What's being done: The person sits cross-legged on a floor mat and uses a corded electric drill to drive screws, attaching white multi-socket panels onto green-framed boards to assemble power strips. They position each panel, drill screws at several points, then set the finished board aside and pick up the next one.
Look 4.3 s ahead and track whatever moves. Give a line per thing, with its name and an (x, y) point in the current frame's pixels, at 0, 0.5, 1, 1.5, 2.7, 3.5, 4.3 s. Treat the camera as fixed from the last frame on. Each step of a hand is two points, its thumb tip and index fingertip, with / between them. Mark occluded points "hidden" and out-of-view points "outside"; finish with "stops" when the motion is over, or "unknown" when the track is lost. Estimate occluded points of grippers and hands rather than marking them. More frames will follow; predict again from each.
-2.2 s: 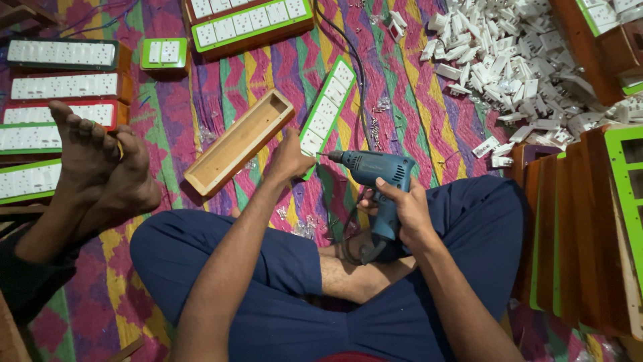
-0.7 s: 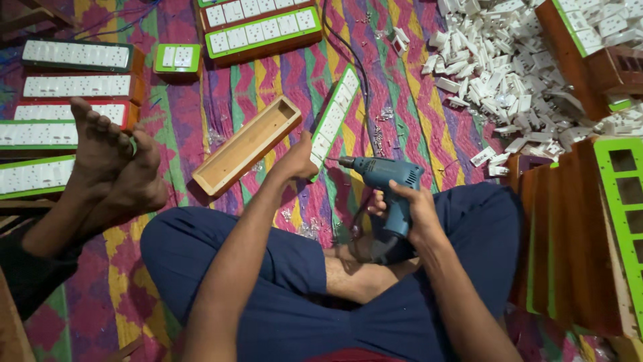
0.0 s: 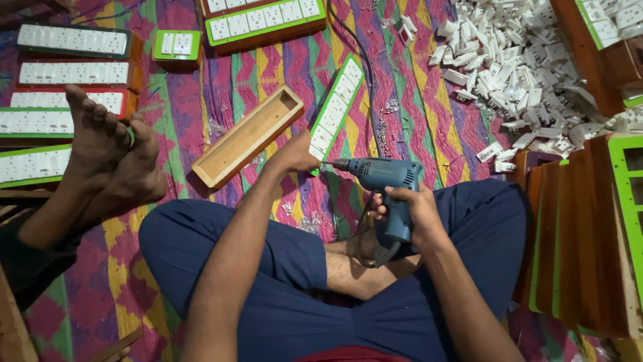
blue corded electric drill: (387, 181) (384, 182) (381, 182) (387, 181) (380, 193) (460, 156) (430, 162)
green-framed socket panel: (336, 111) (338, 112) (335, 114) (340, 114) (337, 109) (359, 120) (353, 94)
left hand: (318, 161)/(322, 148) (320, 147)/(321, 139) (319, 145)/(319, 140) (329, 139)/(325, 147) (312, 117)/(313, 131) (349, 177)/(334, 153) (341, 156)/(338, 141)
right hand: (387, 190)/(382, 182) (381, 193)/(386, 178) (377, 195)/(384, 178) (385, 190)/(386, 179) (378, 197)/(373, 196) (453, 166)/(453, 158) (433, 174)/(432, 163)

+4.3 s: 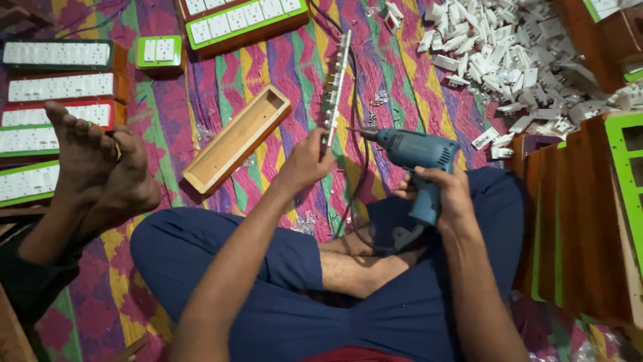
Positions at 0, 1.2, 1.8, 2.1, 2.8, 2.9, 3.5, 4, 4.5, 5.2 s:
blue corded electric drill: (417, 156) (401, 160) (400, 161) (398, 156) (390, 158) (390, 158) (424, 137) (415, 135) stops
green-framed socket panel: (337, 90) (332, 90) (332, 90) (329, 92) (332, 94) (332, 94) (328, 98) (307, 111) (314, 166) (315, 174)
left hand: (328, 154)/(326, 139) (321, 147)/(318, 132) (321, 148)/(319, 133) (317, 148)/(317, 137) (314, 147)/(311, 136) (314, 147)/(311, 136) (319, 131)/(307, 132) (279, 102)/(266, 111) (304, 131)/(303, 159) (295, 128)/(328, 143)
right hand: (420, 169)/(419, 157) (402, 174)/(399, 161) (401, 174)/(398, 165) (399, 171)/(396, 163) (389, 174)/(389, 168) (388, 174)/(389, 168) (428, 147)/(413, 142) (416, 144)/(416, 140) (304, 189)/(313, 191) (306, 191)/(332, 148)

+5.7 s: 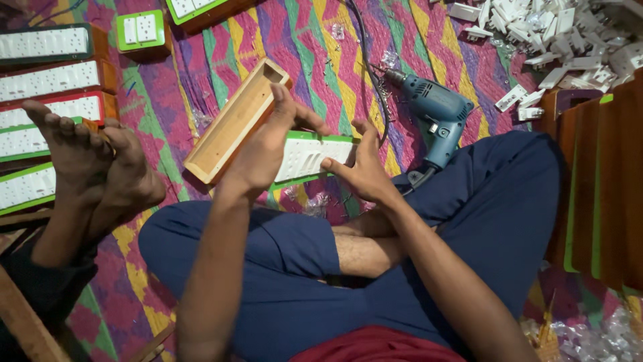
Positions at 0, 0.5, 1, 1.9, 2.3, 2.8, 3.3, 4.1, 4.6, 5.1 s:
green-framed socket panel: (311, 159) (296, 150) (286, 148) (269, 114) (222, 100) (225, 113) (229, 101) (41, 59) (24, 95) (24, 95)
long wooden box with pale interior: (236, 123) (236, 123) (236, 123) (236, 123) (236, 123) (228, 117) (221, 113) (47, 72) (43, 106) (43, 106)
left hand: (281, 91)/(321, 128) (245, 76)/(287, 114) (233, 76)/(264, 108) (158, 75)/(159, 77) (91, 59)/(100, 61) (88, 45)/(97, 49) (97, 45)/(101, 45) (90, 25)/(88, 25) (104, 23)/(94, 17) (182, 42)/(176, 35)
right hand: (323, 162)/(359, 121) (326, 161)/(359, 121) (341, 161)/(359, 122) (312, 122)/(292, 78) (243, 105)/(210, 65) (232, 96)/(216, 73) (258, 97)/(228, 63) (72, 74)/(52, 34) (80, 73)/(42, 33) (372, 73)/(380, 47)

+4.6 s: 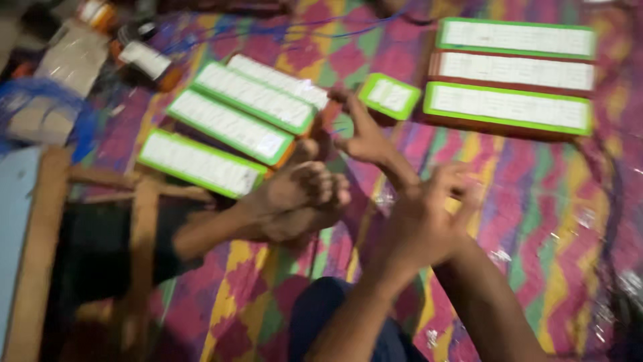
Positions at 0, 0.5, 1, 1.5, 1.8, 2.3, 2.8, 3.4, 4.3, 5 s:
lime-framed socket panel: (507, 109) (507, 109) (507, 109) (501, 126) (504, 142) (529, 229) (481, 249) (460, 243) outside outside
long orange-brown wooden box: (505, 130) (505, 130) (505, 130) (513, 147) (525, 166) (590, 294) (524, 321) outside stops
left hand: (479, 193)/(461, 171) (540, 257)/(522, 231) (623, 189)/(617, 154) (598, 187)/(589, 113) (599, 203)/(602, 135) (634, 341)/(587, 241) (540, 336)/(492, 271) (573, 324)/(503, 245) outside outside
right hand: (335, 144)/(335, 95) outside outside outside outside outside outside outside outside outside

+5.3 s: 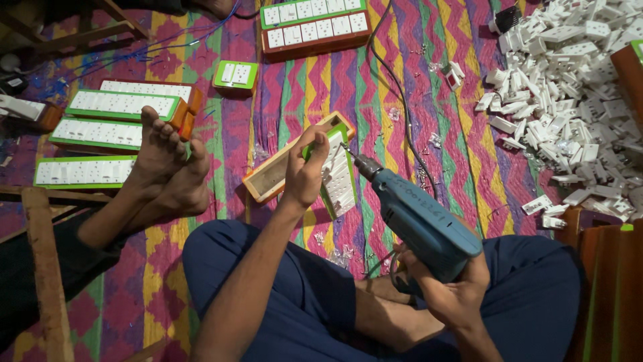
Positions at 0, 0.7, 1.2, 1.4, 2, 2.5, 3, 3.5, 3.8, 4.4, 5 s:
lime-framed socket panel: (337, 172) (341, 172) (346, 170) (347, 170) (349, 171) (348, 170) (340, 169) (340, 168) (339, 169) (343, 160) (354, 154)
left hand: (322, 136)/(336, 138) (308, 138)/(346, 134) (318, 145)/(330, 136) (320, 148)/(333, 141) (319, 155)/(328, 160) (337, 143)/(334, 135) (334, 140)/(338, 155) (334, 139)/(342, 154) (332, 141)/(347, 142) (325, 140)/(344, 139) (335, 144)/(342, 134)
right hand: (411, 255)/(436, 224) (421, 257)/(447, 228) (412, 266)/(438, 238) (412, 266)/(440, 235) (411, 272)/(446, 233) (421, 263)/(445, 233) (416, 261)/(440, 232) (418, 260)/(442, 231) (415, 261)/(440, 224) (416, 256)/(438, 228) (418, 257)/(441, 229)

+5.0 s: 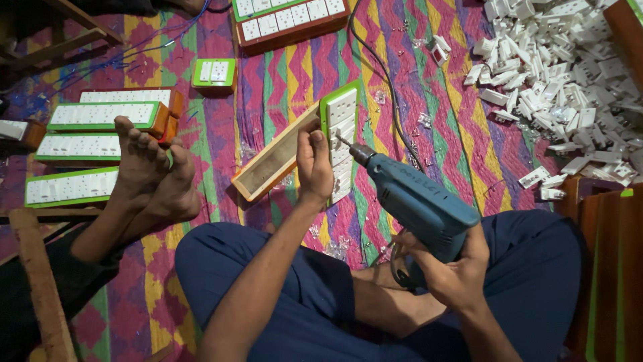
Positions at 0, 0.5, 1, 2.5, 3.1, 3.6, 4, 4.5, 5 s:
blue corded electric drill: (420, 202) (422, 202) (417, 204) (417, 195) (413, 199) (416, 197) (411, 201) (405, 205) (405, 201)
lime-framed socket panel: (340, 143) (343, 142) (343, 151) (328, 144) (340, 136) (341, 136) (341, 138) (337, 138) (323, 138)
left hand: (319, 134)/(326, 123) (324, 134)/(329, 123) (326, 139)/(324, 143) (315, 126)/(329, 134) (318, 130)/(329, 126) (322, 129)/(332, 126) (321, 133)/(326, 141) (317, 134)/(317, 148) (312, 125)/(319, 115)
right hand: (410, 242)/(431, 211) (412, 241)/(433, 210) (409, 239)/(430, 208) (408, 227)/(429, 201) (406, 230)/(425, 204) (407, 229)/(425, 203) (403, 235)/(426, 202) (394, 241)/(419, 196) (398, 235)/(414, 194)

